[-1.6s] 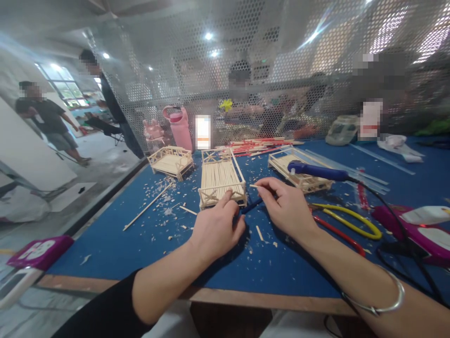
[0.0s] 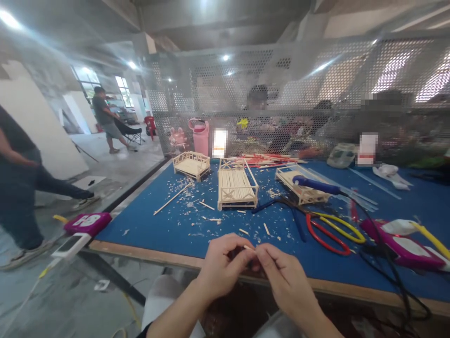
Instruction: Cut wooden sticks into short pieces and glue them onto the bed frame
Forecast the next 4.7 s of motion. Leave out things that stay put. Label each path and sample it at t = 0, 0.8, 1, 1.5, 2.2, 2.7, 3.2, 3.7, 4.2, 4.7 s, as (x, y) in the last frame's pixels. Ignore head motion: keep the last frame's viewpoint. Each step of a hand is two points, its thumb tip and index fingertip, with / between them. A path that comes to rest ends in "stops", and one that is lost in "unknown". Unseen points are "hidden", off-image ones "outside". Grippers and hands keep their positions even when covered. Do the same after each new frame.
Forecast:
short wooden stick piece: (250, 248) (240, 250) (226, 231) (257, 263) (245, 231) (236, 220) stops
thin wooden stick: (207, 206) (207, 206) (207, 206) (207, 206) (207, 206) (207, 206) (209, 203) (230, 213) (245, 228) (259, 219)
left hand: (249, 246)/(252, 254) (239, 251)/(244, 256) (228, 236)/(236, 236) (255, 262)/(262, 267) (241, 233)/(248, 232) (225, 216)/(228, 216) (206, 203)/(208, 208) (242, 217)/(237, 223) (260, 230)/(250, 232) (265, 217)/(261, 223)
right hand: (260, 247)/(256, 267) (273, 260)/(282, 287) (306, 249)/(305, 234) (264, 257)/(261, 268) (329, 265)/(324, 272) (308, 253)/(301, 254) (290, 238)/(287, 241) (326, 227)/(321, 220) (334, 239)/(312, 219) (323, 238)/(312, 226)

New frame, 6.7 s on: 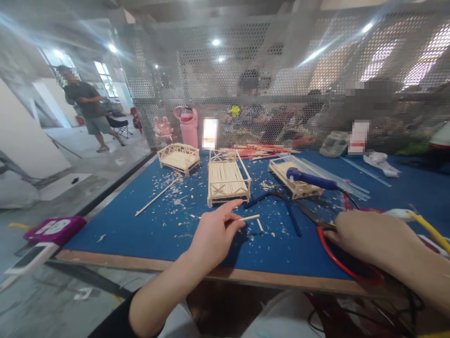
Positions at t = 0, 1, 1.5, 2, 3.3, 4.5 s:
thin wooden stick: (248, 218) (237, 182) (238, 182) (274, 188) (237, 182) (239, 183)
left hand: (240, 222)/(243, 202) (227, 190)/(241, 160) (233, 184)/(242, 163) (231, 190)/(229, 159) (231, 191)/(238, 160) (231, 186)/(239, 155)
right hand: (332, 228)/(350, 242) (249, 186)/(247, 193) (245, 185)/(242, 188) (284, 191)/(278, 193) (245, 187)/(243, 187) (268, 175)/(263, 173)

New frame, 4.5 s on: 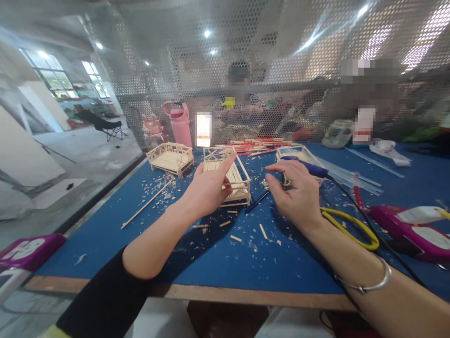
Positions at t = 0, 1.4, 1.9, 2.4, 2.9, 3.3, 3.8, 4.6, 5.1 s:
thin wooden stick: (236, 185) (246, 231) (249, 235) (251, 240) (251, 240) hidden hidden hidden hidden
scissors with red and yellow handles: (333, 219) (316, 217) (354, 250) (321, 253) (291, 256) (287, 254) stops
left hand: (227, 189)/(234, 154) (251, 236)/(254, 238) (254, 241)/(258, 242) (253, 245)/(259, 249) (251, 244)/(256, 253) (254, 248)/(261, 255) (251, 245)/(262, 252) (244, 252)/(256, 268) (245, 244)/(253, 265)
right hand: (269, 175)/(263, 173) (321, 227)/(316, 213) (351, 267)/(332, 246) unknown

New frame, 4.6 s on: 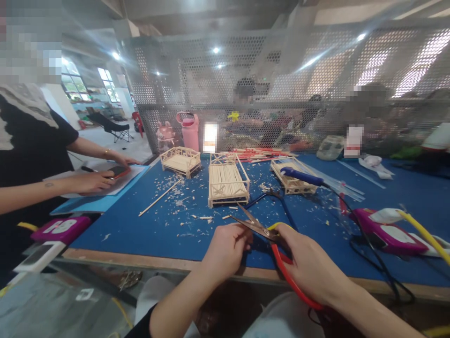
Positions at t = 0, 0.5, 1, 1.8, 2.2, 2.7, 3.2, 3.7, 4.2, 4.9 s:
thin wooden stick: hidden hidden (242, 223) (239, 223) (251, 222) (253, 220) (249, 223) hidden hidden (245, 220)
scissors with red and yellow handles: (275, 238) (276, 239) (297, 230) (282, 216) (275, 209) (273, 214) (274, 231) (273, 230) (271, 233) (279, 231)
left hand: (244, 236)/(253, 249) (245, 231)/(250, 247) (251, 223)/(249, 226) (245, 218)/(232, 222) (255, 223)/(242, 227) (254, 222)/(259, 227) (255, 220)/(251, 222) (250, 224)/(256, 229) (248, 225)/(257, 229) (251, 223)/(251, 223)
right hand: (279, 251)/(274, 248) (280, 250)/(278, 249) (286, 241)/(294, 247) unknown

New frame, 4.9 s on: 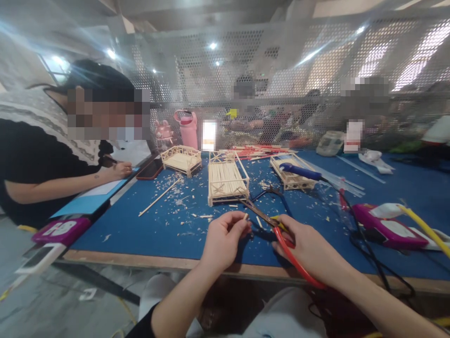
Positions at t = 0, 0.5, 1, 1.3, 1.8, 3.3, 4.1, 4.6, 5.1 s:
scissors with red and yellow handles: (278, 228) (275, 230) (275, 232) (275, 235) (290, 213) (278, 233) (275, 234) (275, 235) (328, 233)
left hand: (250, 221)/(251, 220) (246, 223)/(252, 223) (252, 224)/(259, 230) (249, 228)/(259, 231) (250, 212)/(239, 210) (248, 226)/(259, 224) (247, 230)/(258, 226) (249, 226)/(259, 230) (249, 224)/(254, 219)
right hand: (273, 239)/(274, 236) (265, 247)/(271, 236) (266, 251)/(274, 241) (266, 247)/(280, 242) (268, 218)/(282, 229) (270, 255)/(271, 236) (270, 256)/(271, 238) (270, 254)/(276, 242) (323, 234)/(336, 251)

